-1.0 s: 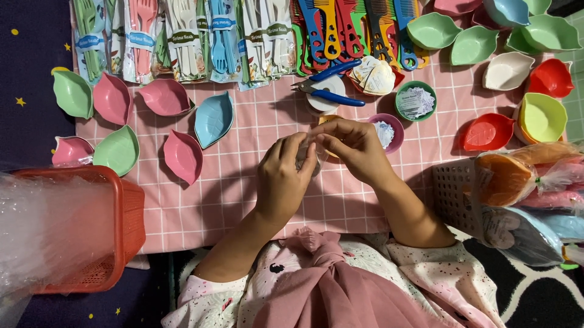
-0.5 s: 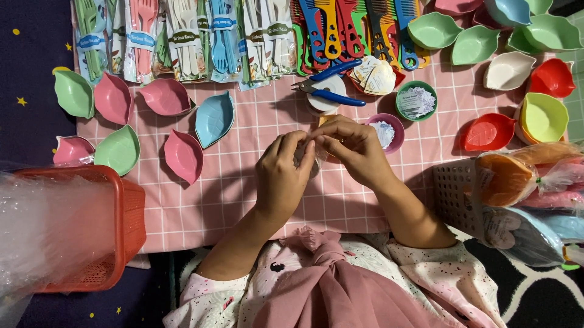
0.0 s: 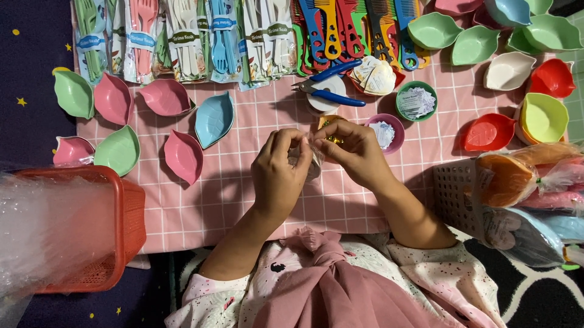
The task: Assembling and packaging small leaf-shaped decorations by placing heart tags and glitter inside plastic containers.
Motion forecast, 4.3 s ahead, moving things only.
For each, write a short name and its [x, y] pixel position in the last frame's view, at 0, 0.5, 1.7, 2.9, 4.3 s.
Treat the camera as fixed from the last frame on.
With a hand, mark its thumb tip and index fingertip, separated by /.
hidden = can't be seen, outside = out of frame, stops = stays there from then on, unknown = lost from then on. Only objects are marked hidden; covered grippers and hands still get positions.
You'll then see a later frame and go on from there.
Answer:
small clear plastic bag with heart tag: [308, 160] [306, 159] [309, 160] [304, 161] [292, 155]
left hand: [304, 139]/[302, 141] [305, 140]/[305, 139] [304, 139]/[306, 140] [313, 150]/[315, 125] [286, 119]/[295, 128]
right hand: [315, 144]/[313, 138] [309, 145]/[307, 136] [308, 143]/[310, 133] [307, 142]/[313, 143] [352, 117]/[353, 110]

